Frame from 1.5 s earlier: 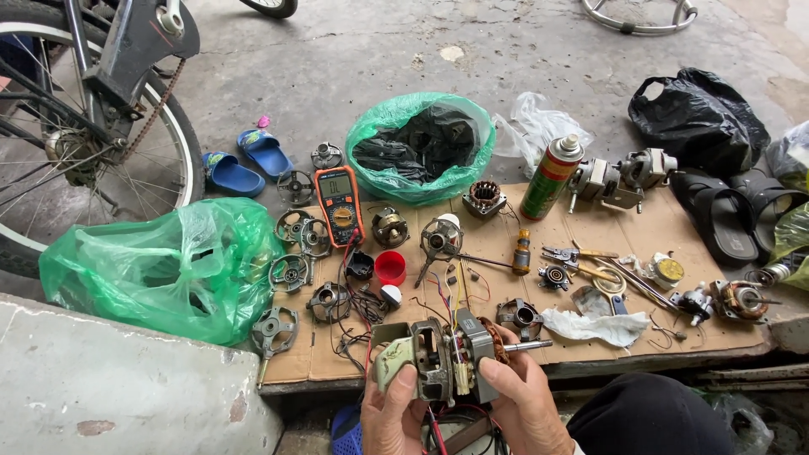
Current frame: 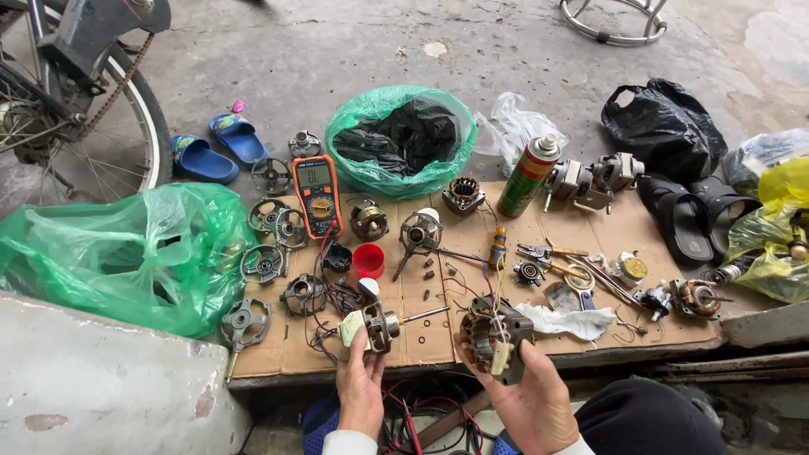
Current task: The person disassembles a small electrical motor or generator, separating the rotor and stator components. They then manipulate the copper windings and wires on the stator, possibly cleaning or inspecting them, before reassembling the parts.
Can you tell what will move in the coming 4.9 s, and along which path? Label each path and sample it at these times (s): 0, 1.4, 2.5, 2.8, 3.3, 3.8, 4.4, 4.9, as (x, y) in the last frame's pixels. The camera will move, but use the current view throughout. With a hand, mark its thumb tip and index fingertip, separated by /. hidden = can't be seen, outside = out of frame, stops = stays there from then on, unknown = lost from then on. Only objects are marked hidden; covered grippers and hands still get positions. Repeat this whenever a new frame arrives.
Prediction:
stator with copper windings and lead wires: (496, 340) (448, 372) (457, 338) (452, 340) (447, 338) stops
left hand: (362, 331)/(358, 330) (427, 355)/(428, 357) (439, 331)/(441, 334) (435, 334)/(439, 334) (443, 337)/(443, 337) (440, 336)/(443, 339) stops
right hand: (524, 340)/(495, 316) (468, 366)/(447, 356) (453, 338)/(450, 327) (448, 340)/(447, 330) stops

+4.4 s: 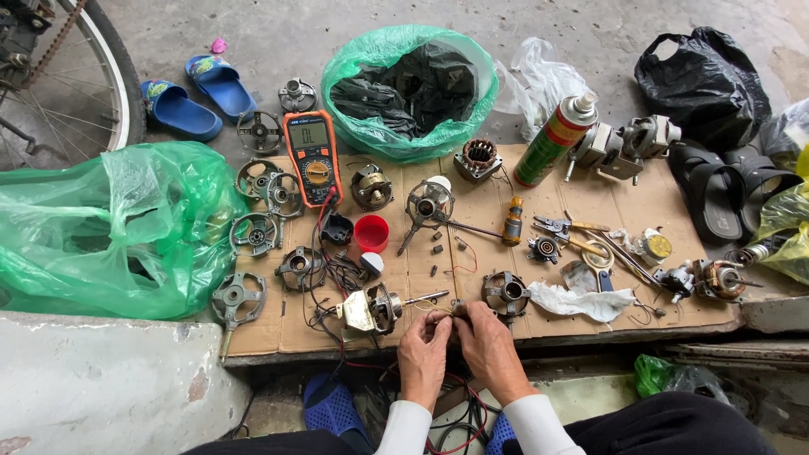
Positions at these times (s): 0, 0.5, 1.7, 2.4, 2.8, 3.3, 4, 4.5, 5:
left hand: (448, 319)/(450, 319) (449, 316)/(451, 320) (447, 311)/(445, 315) (457, 312)/(458, 303) (457, 312)/(457, 303) (454, 313)/(456, 306) (452, 309)/(455, 311) (446, 316)/(453, 308) (442, 308)/(443, 307)
right hand: (457, 320)/(460, 320) (457, 318)/(456, 317) (463, 305)/(458, 310) (467, 311)/(463, 303) (466, 311)/(468, 312) (466, 309)/(458, 293) (468, 320)/(466, 320) (462, 333)/(456, 327) (477, 312)/(476, 299)

